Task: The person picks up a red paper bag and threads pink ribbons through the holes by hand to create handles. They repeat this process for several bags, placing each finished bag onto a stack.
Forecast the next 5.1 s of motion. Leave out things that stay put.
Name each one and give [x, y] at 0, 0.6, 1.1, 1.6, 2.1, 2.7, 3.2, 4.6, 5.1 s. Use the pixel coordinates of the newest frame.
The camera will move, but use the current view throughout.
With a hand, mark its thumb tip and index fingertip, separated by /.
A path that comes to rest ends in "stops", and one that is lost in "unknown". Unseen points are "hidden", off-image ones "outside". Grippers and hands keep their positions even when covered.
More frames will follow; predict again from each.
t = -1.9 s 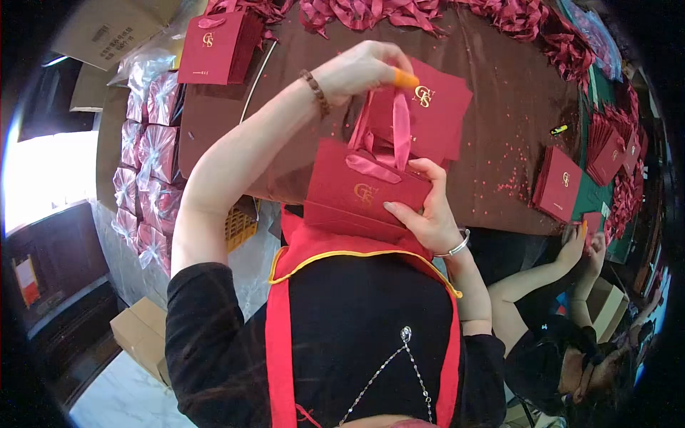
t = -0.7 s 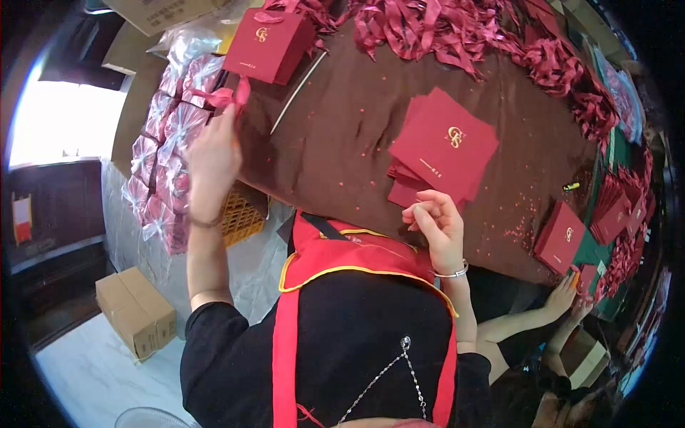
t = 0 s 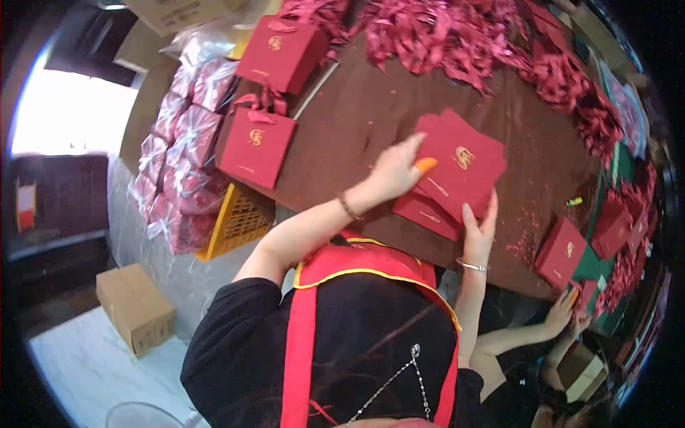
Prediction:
red paper bag with gold logo: [455, 166] [448, 220] [423, 238] [417, 243] [409, 240] [402, 249] [405, 250] [402, 251] [392, 250]
pink satin ribbon: hidden hidden hidden [378, 120] [372, 224] hidden hidden hidden [365, 240]
left hand: [432, 163]/[421, 134] [413, 217]/[420, 189] [378, 72]/[389, 64] [360, 184]/[364, 182] [392, 206]/[400, 200] [390, 218]/[393, 212] [394, 224]/[398, 219] [396, 230]/[392, 227] [392, 220]/[390, 217]
right hand: [466, 204]/[490, 186] [471, 209]/[494, 182] [445, 229]/[459, 210] [435, 237]/[451, 225] [428, 224]/[432, 219] [418, 224]/[416, 215] [415, 226]/[413, 217] [408, 232]/[411, 219] [401, 239]/[409, 229]

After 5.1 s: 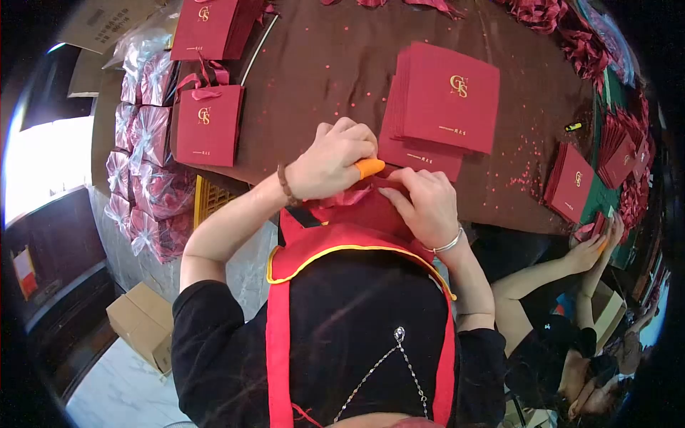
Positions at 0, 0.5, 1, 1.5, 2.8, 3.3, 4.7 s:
red paper bag with gold logo: [375, 205] [366, 209] [355, 200] [367, 200] [372, 205] [371, 205] [381, 216]
pink satin ribbon: [345, 199] [327, 204] [319, 204] [337, 196] [338, 197] [299, 157] [331, 153]
left hand: [372, 169]/[369, 165] [360, 188]/[361, 189] [362, 194]/[367, 191] [373, 102]/[371, 98] [311, 217]/[318, 183] [226, 163]/[248, 101] [378, 198]/[374, 192]
right hand: [388, 190]/[395, 176] [377, 201]/[383, 189] [360, 204]/[377, 198] [372, 181]/[380, 172] [407, 198]/[417, 187] [405, 194]/[414, 180] [400, 195]/[400, 186]

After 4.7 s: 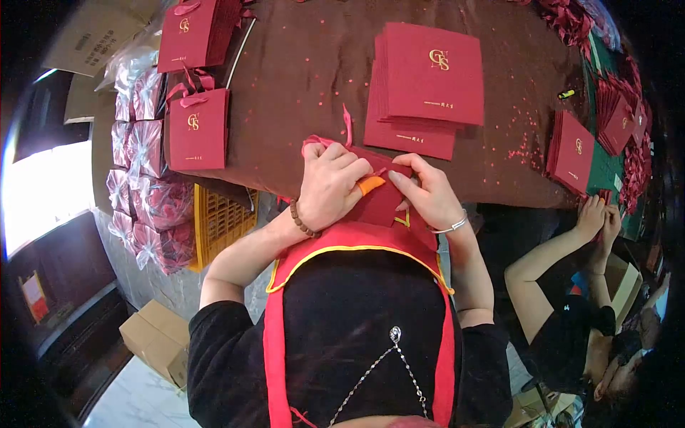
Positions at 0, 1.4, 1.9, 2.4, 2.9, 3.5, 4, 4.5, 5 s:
red paper bag with gold logo: [372, 198] [357, 192] stops
pink satin ribbon: [317, 141] [314, 137] [307, 146] [308, 145] [320, 141] [351, 121] [311, 145] [314, 141] [352, 119]
left hand: [370, 183]/[365, 176] [375, 177]/[379, 165] [375, 172]/[379, 167] [376, 169]/[382, 163] [376, 163]/[381, 166] [365, 161]/[378, 167] [376, 168]/[381, 159] [367, 167]/[373, 166] [359, 163]/[363, 163]
right hand: [392, 177]/[392, 168] [395, 182]/[394, 173] [397, 173]/[407, 157] [398, 171]/[398, 158] [393, 177]/[394, 163] [387, 170]/[387, 160] [391, 158]/[394, 157] [390, 167]/[386, 166] [427, 162]/[424, 148]

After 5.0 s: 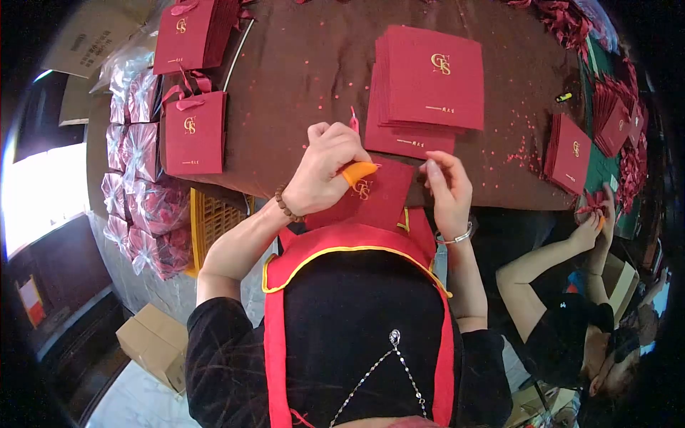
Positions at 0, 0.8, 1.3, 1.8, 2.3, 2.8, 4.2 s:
red paper bag with gold logo: [364, 195] [364, 195] [364, 195] [373, 203] [378, 210] [383, 215] [394, 239]
pink satin ribbon: [354, 124] [353, 127] [328, 134] [331, 141] [327, 146] stops
left hand: [361, 168]/[365, 168] [383, 185]/[382, 171] [353, 169]/[355, 165] [361, 181]/[367, 176] [371, 188]/[377, 183] [374, 190]/[374, 190] [380, 197]/[384, 187]
right hand: [428, 166]/[425, 153] [395, 167]/[396, 168] [411, 163]/[416, 155] [396, 184]/[398, 167] [397, 186]/[401, 174] [398, 188]/[400, 182] [397, 198]/[402, 185]

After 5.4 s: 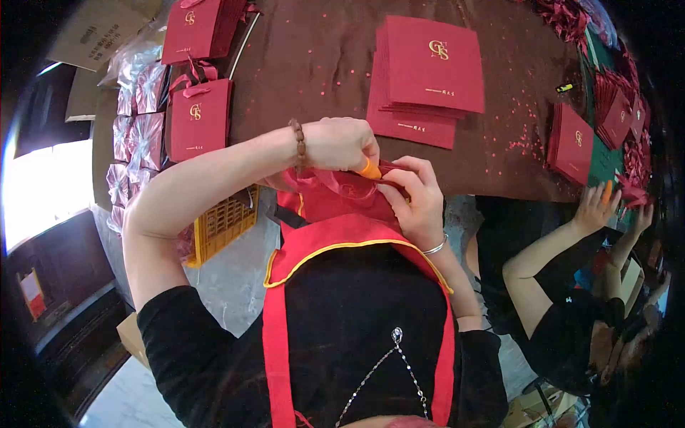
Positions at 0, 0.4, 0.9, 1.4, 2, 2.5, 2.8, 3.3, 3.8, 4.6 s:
red paper bag with gold logo: [348, 197] [347, 196] [338, 196] [342, 187] [346, 184] [339, 189] [338, 189] [347, 175] [354, 163] [352, 165]
pink satin ribbon: [342, 188] [342, 174] [324, 167] [330, 151] [327, 155] [328, 206] [328, 205] [364, 148] [365, 60] [316, 96]
left hand: [368, 178]/[368, 176] [381, 131]/[373, 136] [376, 131]/[372, 140] [377, 99]/[374, 98] [299, 177]/[306, 160] [319, 112]/[327, 102] [369, 131]/[370, 140] [325, 62]/[336, 50] [327, 120]/[333, 102] [293, 24]/[293, 18]
right hand: [382, 186]/[388, 176] [384, 190]/[388, 181] [369, 194]/[381, 173] [370, 188]/[385, 165] [373, 181]/[385, 161] [368, 188]/[378, 168] [367, 187]/[376, 165] [378, 175]/[397, 150] [416, 137]/[423, 123] [360, 156]/[356, 136]

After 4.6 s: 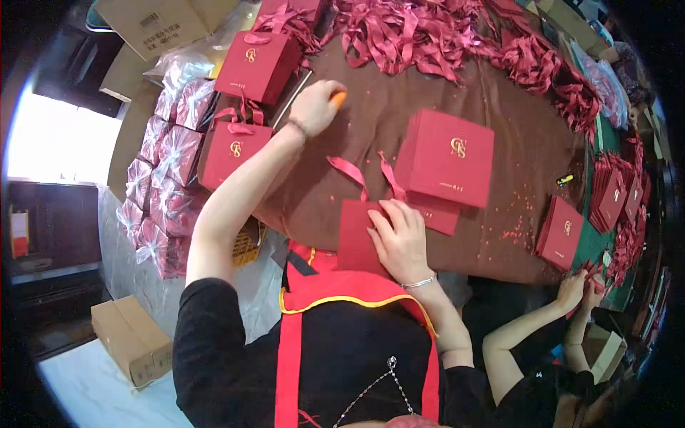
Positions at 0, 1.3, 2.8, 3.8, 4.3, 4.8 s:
red paper bag with gold logo: [366, 238] [374, 245] [383, 262] [369, 261] [369, 264] [375, 260]
pink satin ribbon: [348, 171] [371, 185] [365, 195] [393, 216] [397, 221] [384, 198]
pink satin ribbon: hidden [354, 121] [314, 196] [333, 232] [335, 237] [340, 212]
left hand: [341, 96]/[342, 89] [348, 124]/[345, 119] [375, 230]/[371, 227] [375, 229]/[369, 225] [373, 239]/[370, 236] [368, 153]/[367, 148]
right hand: [374, 231]/[374, 213] [383, 236]/[387, 220] [391, 240]/[389, 227] [385, 248]/[386, 239] [384, 250]/[387, 242] [389, 243]/[392, 228]

